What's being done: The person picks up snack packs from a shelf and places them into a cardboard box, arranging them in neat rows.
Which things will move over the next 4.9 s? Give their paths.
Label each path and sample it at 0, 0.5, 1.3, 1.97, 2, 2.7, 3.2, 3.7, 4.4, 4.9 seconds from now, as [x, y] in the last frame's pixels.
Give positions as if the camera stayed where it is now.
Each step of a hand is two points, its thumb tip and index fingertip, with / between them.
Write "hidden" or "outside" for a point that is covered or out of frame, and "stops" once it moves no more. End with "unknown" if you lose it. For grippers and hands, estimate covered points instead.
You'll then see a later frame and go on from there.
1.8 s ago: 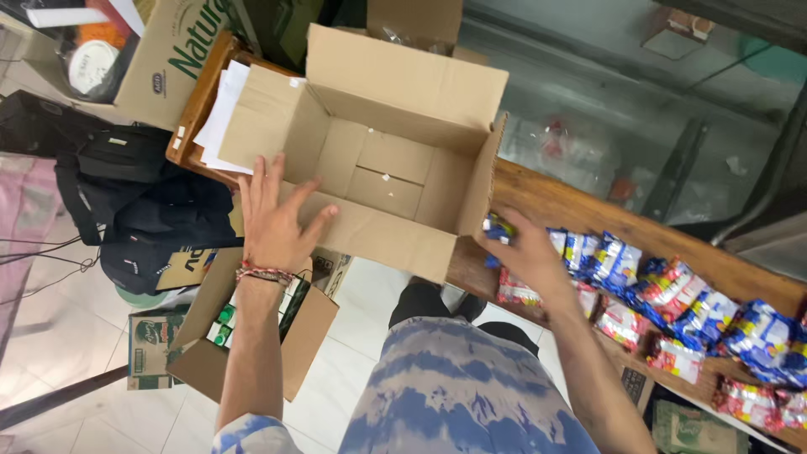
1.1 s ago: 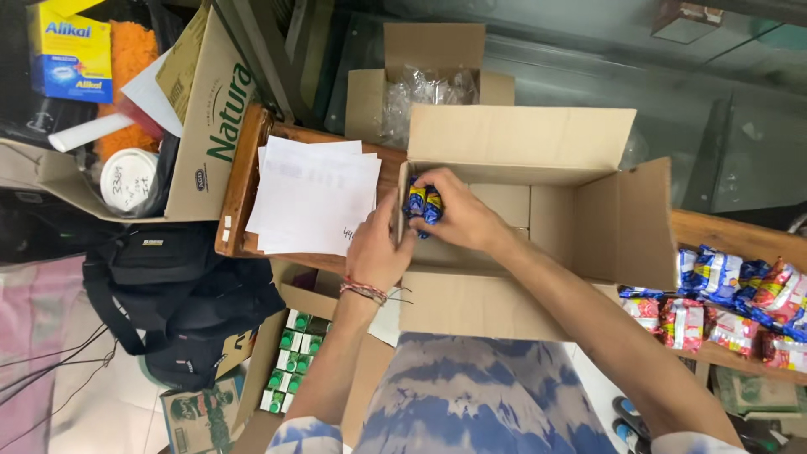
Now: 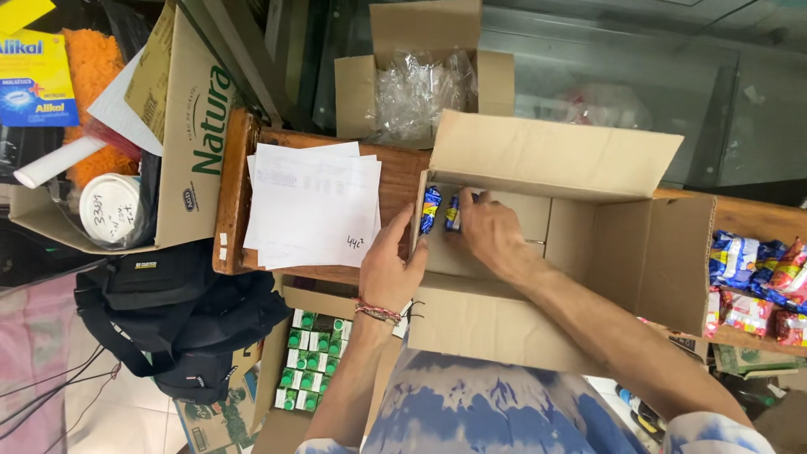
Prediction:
open cardboard box: [540, 242] [541, 242] [528, 235] [544, 236] [541, 235] [542, 228] [527, 225] stops
pair of blue snack packs: [440, 211] [437, 204] [415, 198] [415, 198] [415, 198] [480, 206] [436, 194] [428, 199] stops
blue snack pack: hidden hidden outside outside outside [453, 198] [461, 199] [474, 200] [451, 200] [443, 197]
left hand: [423, 242]/[413, 204] [428, 241]/[413, 207] [446, 238]/[405, 202] [461, 249]/[450, 227] [463, 248]/[454, 227] [440, 229]/[436, 201] [462, 250]/[457, 231] [525, 265]/[484, 224] [489, 266]/[478, 260] [488, 264]/[468, 234]
right hand: [469, 229]/[468, 197] [442, 239]/[457, 184] outside [782, 286]/outside [793, 293]/outside [473, 197]/[478, 180] [453, 190]/[460, 181] [482, 211]/[481, 196] [461, 200]/[459, 189] [514, 261]/[495, 238]

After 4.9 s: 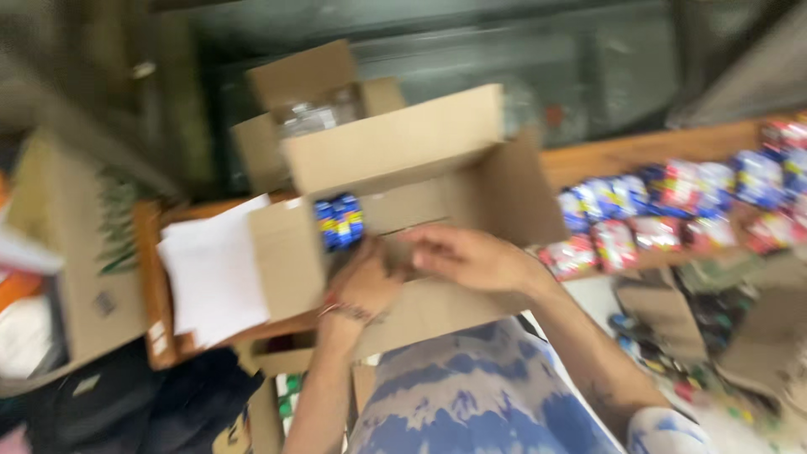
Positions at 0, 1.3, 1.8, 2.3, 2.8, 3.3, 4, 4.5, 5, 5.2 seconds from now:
blue snack pack: hidden [411, 224] [366, 214] [377, 219] stops
pair of blue snack packs: hidden [610, 197] [610, 197] [610, 197] [600, 191] [623, 182] [639, 241] [406, 210] [400, 213] [396, 213]
left hand: [406, 268]/[385, 247] [410, 269]/[384, 238] [404, 265]/[399, 254] [406, 268]/[387, 239] [421, 264]/[391, 238] [431, 260]/[397, 235] [425, 270]/[396, 245] [437, 263]/[411, 242] [443, 259]/[444, 240] [454, 250]/[438, 232]
right hand: [411, 257]/[396, 243] [410, 248]/[422, 215] [364, 214]/[368, 210] [489, 314]/[468, 309] [557, 207]/[588, 184] [598, 191]/[639, 173] [642, 268]/[627, 211] [387, 217]/[402, 200] [405, 203]/[405, 201] [403, 204]/[405, 206]

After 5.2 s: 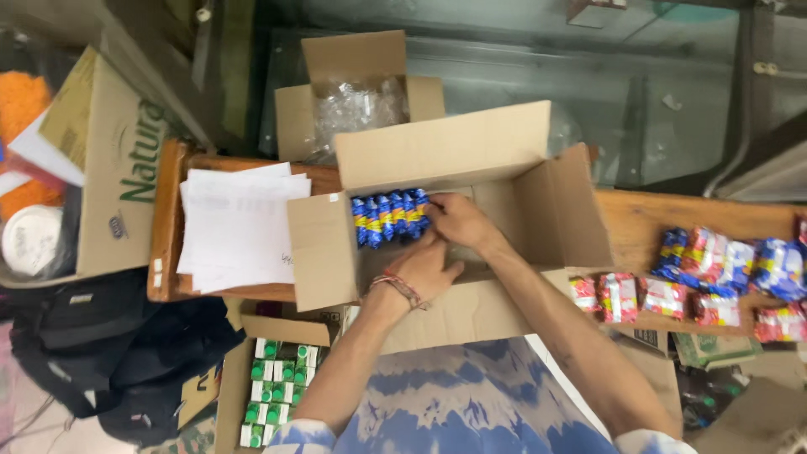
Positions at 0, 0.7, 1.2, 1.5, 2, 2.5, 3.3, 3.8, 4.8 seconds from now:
red snack pack: [705, 255] [705, 255] [628, 221] [612, 230] stops
pair of blue snack packs: [734, 266] [734, 266] [734, 266] [734, 266] [685, 246] [626, 307] [439, 209] stops
pair of blue snack packs: [778, 269] [778, 269] [778, 269] [778, 269] [778, 269] [778, 269] [778, 269] [778, 269] [725, 260]
left hand: [463, 263]/[452, 241] [454, 271]/[444, 240] [448, 269]/[441, 238] [444, 270]/[437, 240] [443, 271]/[440, 242] [453, 273]/[439, 252] [488, 261]/[478, 246] [510, 267]/[484, 233] [476, 266]/[455, 226]
right hand: [425, 206]/[426, 209] [709, 269]/[719, 269] [608, 237]/[640, 224] [614, 241]/[642, 240] [647, 259]/[690, 251] [618, 346]/[621, 292] [443, 195]/[441, 209] [468, 251]/[451, 235] [680, 265]/[721, 266]

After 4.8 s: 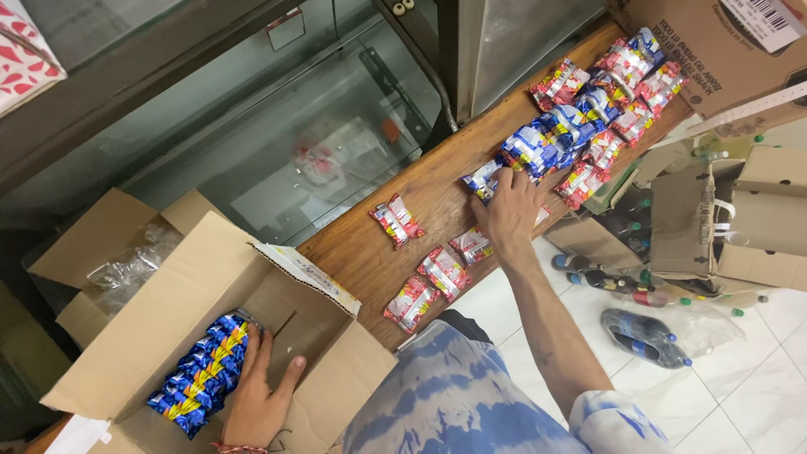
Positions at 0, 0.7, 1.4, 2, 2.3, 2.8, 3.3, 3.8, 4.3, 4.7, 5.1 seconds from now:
pair of blue snack packs: [487, 180] [380, 301] [270, 296] [259, 305] [261, 306] [253, 316] stops
blue snack pack: [525, 151] [525, 151] [525, 151] [525, 151] [525, 151] [525, 151] [523, 146] [397, 333] [290, 286] [282, 287] [261, 301]
left hand: [299, 358]/[269, 329] [305, 356]/[277, 333] [303, 346]/[296, 328] [314, 343]/[291, 308] [323, 344]/[297, 306] [319, 345]/[292, 312] [312, 346]/[285, 313] [316, 350]/[306, 336] [319, 353]/[315, 349] [318, 346]/[314, 334] [319, 346]/[306, 321]
right hand: [474, 198]/[496, 180] [394, 334]/[395, 277] [261, 308]/[288, 284] [267, 301]/[268, 290] [266, 301]/[269, 283] [453, 321]/[436, 321] [520, 165]/[536, 143] [421, 368]/[398, 316] [286, 296]/[302, 286] [270, 292]/[287, 272] [386, 376]/[375, 374]

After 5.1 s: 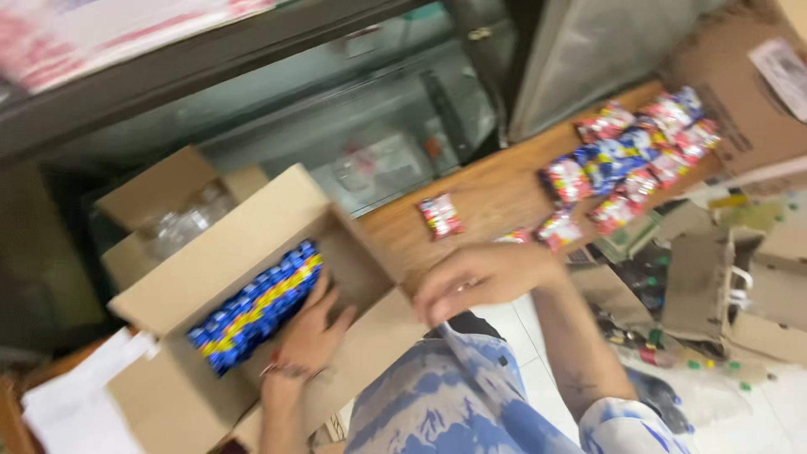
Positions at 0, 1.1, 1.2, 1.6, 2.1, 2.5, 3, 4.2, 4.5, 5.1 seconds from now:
blue snack pack: [598, 164] [568, 162] [562, 167] [537, 165] [318, 255] stops
pair of blue snack packs: hidden [595, 164] [595, 164] [595, 164] [595, 164] [595, 164] [595, 164] [590, 164] [569, 172] [315, 251]
left hand: [354, 310]/[341, 289] [341, 320]/[335, 297] [341, 320]/[337, 296] [349, 317]/[340, 295] [357, 312]/[352, 295] [358, 300]/[360, 303] [349, 306]/[348, 279] [336, 323]/[325, 293] [349, 312]/[336, 282] [355, 305]/[341, 284]
right hand: [438, 318]/[423, 321] [541, 186]/[555, 173] [566, 197]/[564, 173] [528, 195]/[541, 168] [324, 268]/[335, 246] [324, 251]/[325, 233] [322, 279]/[320, 263] [580, 182]/[602, 161] [557, 194]/[589, 176] [318, 256]/[339, 234]

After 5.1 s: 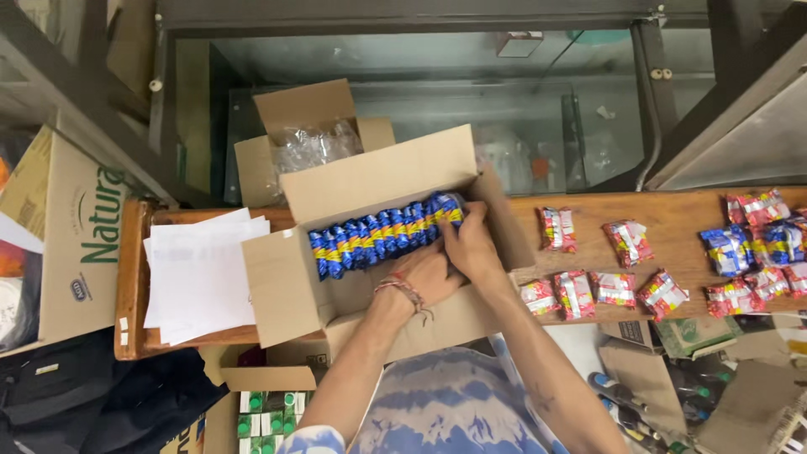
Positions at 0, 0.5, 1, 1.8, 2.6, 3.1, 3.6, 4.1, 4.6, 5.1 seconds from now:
open cardboard box: [391, 242] [391, 242] [391, 242] [391, 242] [392, 239] [398, 237] [417, 233] [412, 227] [413, 233] [407, 226]
red snack pack: [557, 228] [557, 228] [557, 228] [557, 228] [557, 228] [547, 271] [372, 280] [358, 291] [355, 282] [355, 282]
pair of blue snack packs: [444, 212] [455, 208] [463, 213] [470, 202] stops
left hand: [463, 274]/[450, 252] [464, 274]/[453, 239] [456, 267]/[460, 258] [438, 266]/[423, 263] [431, 310]/[419, 294] [439, 299]/[424, 292] [400, 318]/[338, 288] [399, 321]/[342, 289] [389, 321]/[340, 284] [366, 307]/[357, 298]
right hand: [442, 218]/[464, 207] [460, 221]/[474, 206] [465, 241]/[470, 240] [446, 263]/[450, 262] [565, 252]/[576, 233] [547, 306]/[547, 258] [366, 290]/[373, 273] [355, 299]/[368, 297] [512, 289]/[494, 275] [520, 306]/[538, 280]

